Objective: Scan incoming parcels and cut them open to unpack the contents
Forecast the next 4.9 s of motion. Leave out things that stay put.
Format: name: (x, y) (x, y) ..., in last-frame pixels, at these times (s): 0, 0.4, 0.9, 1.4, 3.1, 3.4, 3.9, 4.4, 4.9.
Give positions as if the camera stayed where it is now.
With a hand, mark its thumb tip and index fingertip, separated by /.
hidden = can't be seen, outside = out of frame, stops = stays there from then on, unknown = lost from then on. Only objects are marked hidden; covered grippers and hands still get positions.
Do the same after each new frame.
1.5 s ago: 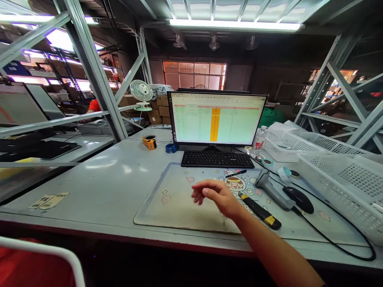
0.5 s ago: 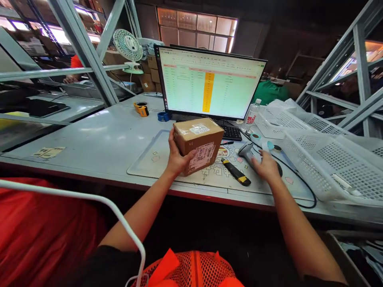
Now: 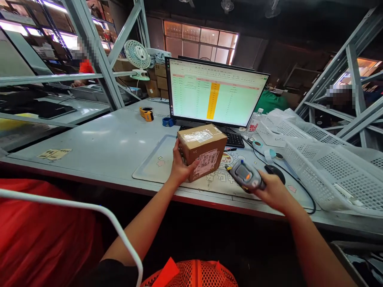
brown cardboard box: (202, 151) (193, 152) (183, 152) (183, 151) hidden (185, 156) (186, 154) (185, 161) (187, 158)
gray barcode scanner: (247, 176) (242, 185) (249, 161) hidden (250, 160) stops
black and yellow utility knife: (235, 175) (235, 175) (235, 175) (235, 175) (226, 157) (226, 162) (230, 178) (238, 175) (229, 161)
right hand: (248, 184)/(249, 180) (246, 193)/(246, 187) (247, 167)/(253, 164) (233, 144)/(232, 139) (213, 143)/(213, 145) (214, 145)/(211, 146) (218, 157)/(215, 152) (225, 153)/(223, 152) (215, 143)/(211, 144)

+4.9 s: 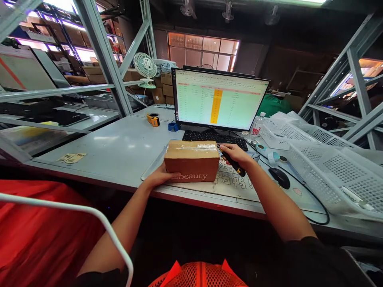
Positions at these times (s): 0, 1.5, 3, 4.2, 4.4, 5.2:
brown cardboard box: (192, 161) (194, 162) (193, 165) (200, 169) (198, 171) (193, 169)
black and yellow utility knife: (233, 163) (238, 171) hidden (240, 178) stops
left hand: (181, 173)/(176, 154) (181, 175)/(177, 153) (175, 176)/(176, 152) (202, 169)/(196, 162) (204, 163)/(194, 154) (180, 150)/(192, 157)
right hand: (219, 146)/(215, 147) (221, 153)/(219, 150) (253, 169)/(248, 167) (202, 142)/(212, 150) (203, 146)/(213, 151) (215, 159)/(200, 162)

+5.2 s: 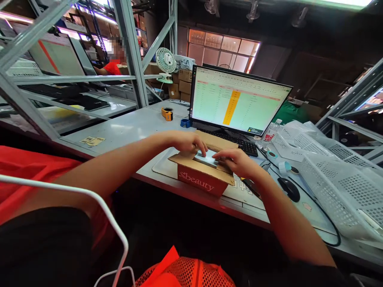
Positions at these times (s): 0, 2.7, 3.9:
gray barcode scanner: hidden (269, 175) (250, 171)
white product box: (206, 158) (208, 153) (221, 145)
left hand: (193, 147)/(205, 156) (202, 148)/(198, 146) (211, 150)/(209, 151)
right hand: (227, 161)/(212, 161) (268, 168)/(270, 163) (252, 178)/(254, 177)

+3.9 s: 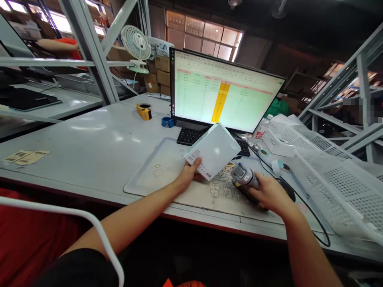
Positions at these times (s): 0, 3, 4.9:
gray barcode scanner: (246, 177) (264, 178) (264, 178)
right hand: (249, 186)/(251, 184) (204, 160)/(206, 158) (223, 150)/(218, 148)

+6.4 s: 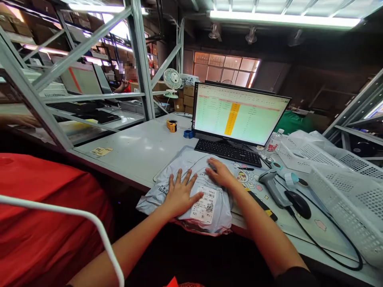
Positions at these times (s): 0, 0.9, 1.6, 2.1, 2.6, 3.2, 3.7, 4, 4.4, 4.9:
gray barcode scanner: (274, 187) (274, 187) (274, 187) (270, 181) (255, 163) (250, 163) (266, 170) (264, 172) (268, 176) (268, 176)
gray plastic mailer bag: (190, 191) (188, 191) (191, 181) stops
left hand: (202, 192)/(197, 173) (204, 217)/(214, 195) (219, 219)/(224, 200) (218, 215)/(223, 210) (217, 213)/(223, 209) stops
right hand: (204, 168)/(204, 158) (287, 195)/(288, 188) (292, 192)/(293, 188) (269, 190)/(275, 183) (267, 172)/(267, 178) (258, 175)/(263, 179) (264, 179)/(270, 175) (263, 170)/(268, 169) (244, 163)/(244, 156) (235, 157)/(238, 151)

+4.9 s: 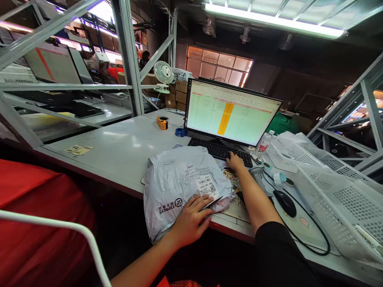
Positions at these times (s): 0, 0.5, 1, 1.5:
black and yellow utility knife: (241, 197) (241, 197) (243, 206) (259, 191)
gray plastic mailer bag: (183, 185) (183, 186) (175, 158) (185, 175)
left hand: (208, 217)/(215, 214) (204, 220)/(214, 200) (163, 162)/(170, 157) (157, 158)/(154, 165)
right hand: (227, 159)/(230, 153) (231, 159)/(232, 154) (244, 204)/(243, 194) (262, 193)/(263, 185)

